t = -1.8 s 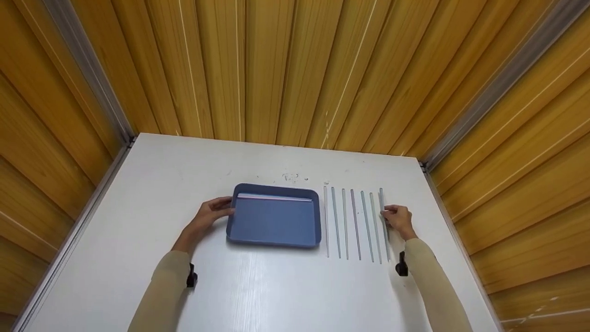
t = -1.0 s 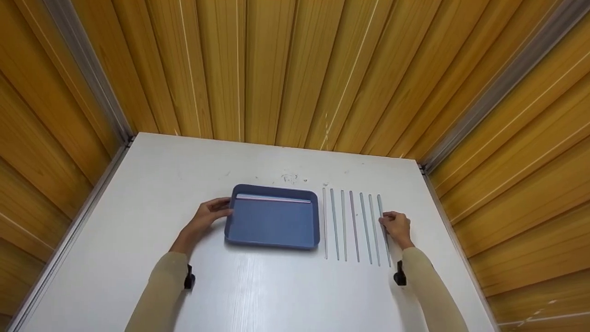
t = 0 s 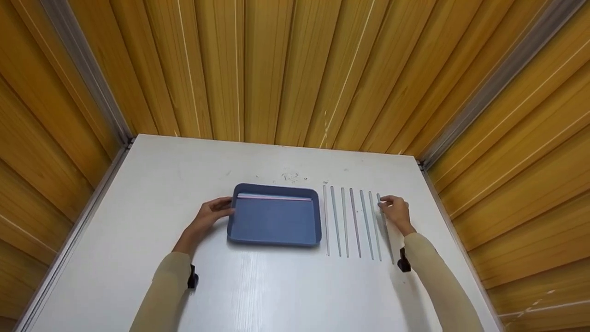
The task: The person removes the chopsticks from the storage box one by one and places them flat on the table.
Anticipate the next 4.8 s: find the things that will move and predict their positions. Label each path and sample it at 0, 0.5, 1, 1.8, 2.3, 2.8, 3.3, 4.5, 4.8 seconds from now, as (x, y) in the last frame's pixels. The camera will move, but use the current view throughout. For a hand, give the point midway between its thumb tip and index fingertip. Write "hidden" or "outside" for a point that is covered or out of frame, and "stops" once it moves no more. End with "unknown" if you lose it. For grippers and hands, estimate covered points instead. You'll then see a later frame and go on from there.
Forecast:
right hand: (386, 205) (359, 193) (328, 192) (281, 201) (271, 205) (269, 203) (265, 207) (274, 199) (277, 194)

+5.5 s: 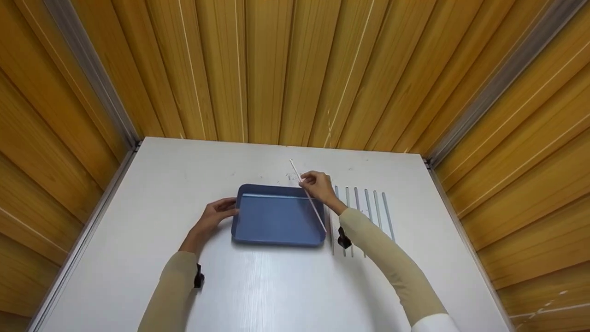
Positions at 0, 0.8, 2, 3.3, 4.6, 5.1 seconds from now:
pale pink chopstick: (308, 196) (343, 195) (395, 209) (401, 227) hidden (399, 225)
right hand: (305, 184) (344, 184) (395, 197) (402, 215) (363, 186) (320, 183)

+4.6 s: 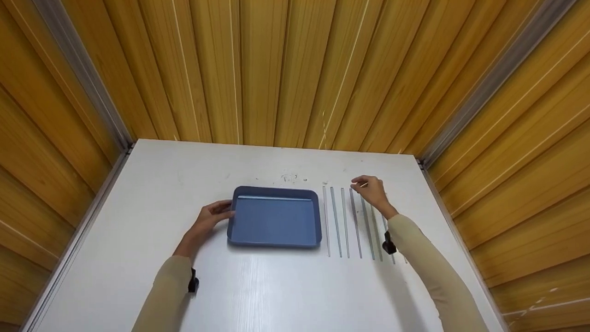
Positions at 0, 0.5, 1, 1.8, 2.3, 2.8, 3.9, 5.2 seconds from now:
light blue chopstick: (275, 198) (275, 198) (275, 198) (275, 199) (274, 208) (276, 208) (281, 206) (330, 199)
right hand: (358, 187) (316, 184) (280, 195) (271, 203) (265, 209) (268, 208) (276, 195) (327, 187)

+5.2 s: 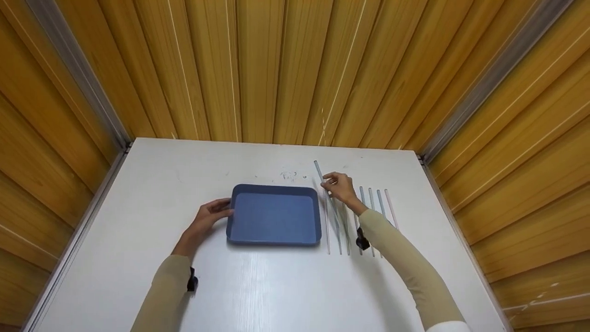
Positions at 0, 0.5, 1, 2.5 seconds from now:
light blue chopstick: (330, 196) (354, 202) (375, 209) (409, 227)
right hand: (327, 184) (353, 190) (376, 197) (409, 214)

